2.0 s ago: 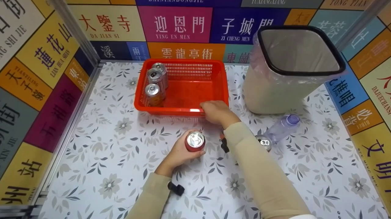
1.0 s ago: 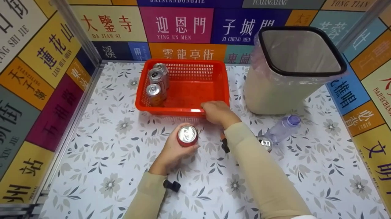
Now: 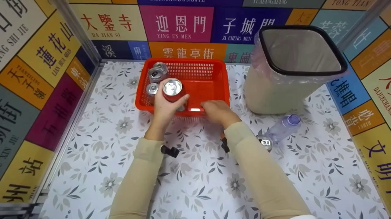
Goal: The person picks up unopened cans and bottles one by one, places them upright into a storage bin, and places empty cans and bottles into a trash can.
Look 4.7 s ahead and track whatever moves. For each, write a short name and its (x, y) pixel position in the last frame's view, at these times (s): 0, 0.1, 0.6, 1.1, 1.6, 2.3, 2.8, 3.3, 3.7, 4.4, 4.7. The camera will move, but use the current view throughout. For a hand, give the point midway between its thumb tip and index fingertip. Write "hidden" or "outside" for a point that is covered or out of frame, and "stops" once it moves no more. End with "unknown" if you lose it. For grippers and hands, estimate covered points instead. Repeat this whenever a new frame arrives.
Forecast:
slim red can: (173, 92) (174, 91) (177, 81) (178, 75) (179, 80) (180, 81) (180, 78) (177, 73) (176, 72) (176, 74) (176, 78)
left hand: (185, 85) (185, 83) (186, 74) (186, 69) (184, 74) (185, 77) (184, 76) (183, 70) (180, 68) (186, 76) (189, 90)

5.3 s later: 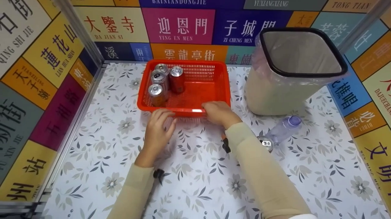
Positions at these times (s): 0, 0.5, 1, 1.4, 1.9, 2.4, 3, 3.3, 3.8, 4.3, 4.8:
orange Fanta can: (224, 136) (224, 136) (224, 136) (224, 136) (224, 136) (224, 136) (224, 136) (242, 130) (240, 128) (238, 128) (234, 129)
left hand: (179, 114) (183, 127) (188, 131) (200, 131) (213, 131) (223, 125) (229, 125) (237, 123) (241, 125) stops
right hand: (208, 111) (209, 113) (206, 112) (212, 102) (277, 67) (318, 74) (309, 85) stops

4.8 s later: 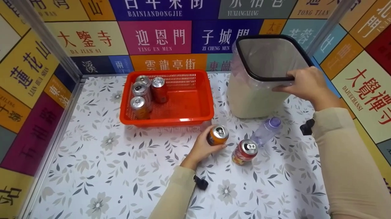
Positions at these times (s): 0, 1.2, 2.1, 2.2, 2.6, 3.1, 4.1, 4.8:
orange Fanta can: (217, 136) (215, 107) (251, 48) (252, 46) (266, 46) (273, 48) (272, 52) hidden
left hand: (225, 132) (224, 100) (258, 40) (261, 39) (274, 41) (277, 46) (278, 50) (278, 50)

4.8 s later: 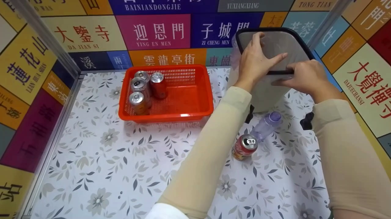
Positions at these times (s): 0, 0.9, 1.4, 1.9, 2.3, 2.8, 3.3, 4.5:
red Coca-Cola can: (244, 147) (244, 147) (244, 147) (244, 147) (244, 147) (247, 146) (246, 144) (232, 115)
left hand: (279, 42) (276, 56) (262, 80) (249, 112) (249, 132) (256, 142) (256, 142) (243, 112)

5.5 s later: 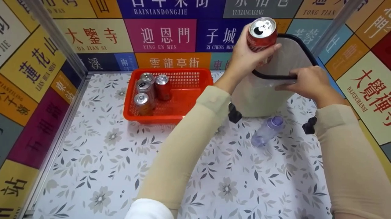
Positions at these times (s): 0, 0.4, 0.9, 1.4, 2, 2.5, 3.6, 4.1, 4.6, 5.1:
red Coca-Cola can: (261, 38) (269, 33) (278, 36) (281, 45) (284, 46) (283, 46) hidden hidden hidden hidden
left hand: (272, 34) (278, 29) (287, 31) (288, 44) (291, 45) (290, 44) (290, 44) (292, 45) (293, 51) (274, 86)

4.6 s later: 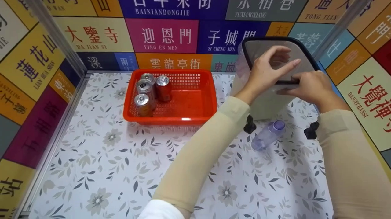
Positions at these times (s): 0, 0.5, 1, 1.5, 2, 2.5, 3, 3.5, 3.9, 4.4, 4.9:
clear purple plastic bottle: (269, 135) (269, 135) (269, 135) (269, 135) (271, 135) (270, 135) (262, 125) (258, 107) (256, 66) (255, 32) (266, 30)
left hand: (296, 55) (276, 90) (273, 121) (273, 130) (277, 137) (274, 137) (269, 126) (268, 106) (268, 69) (266, 37) (275, 36)

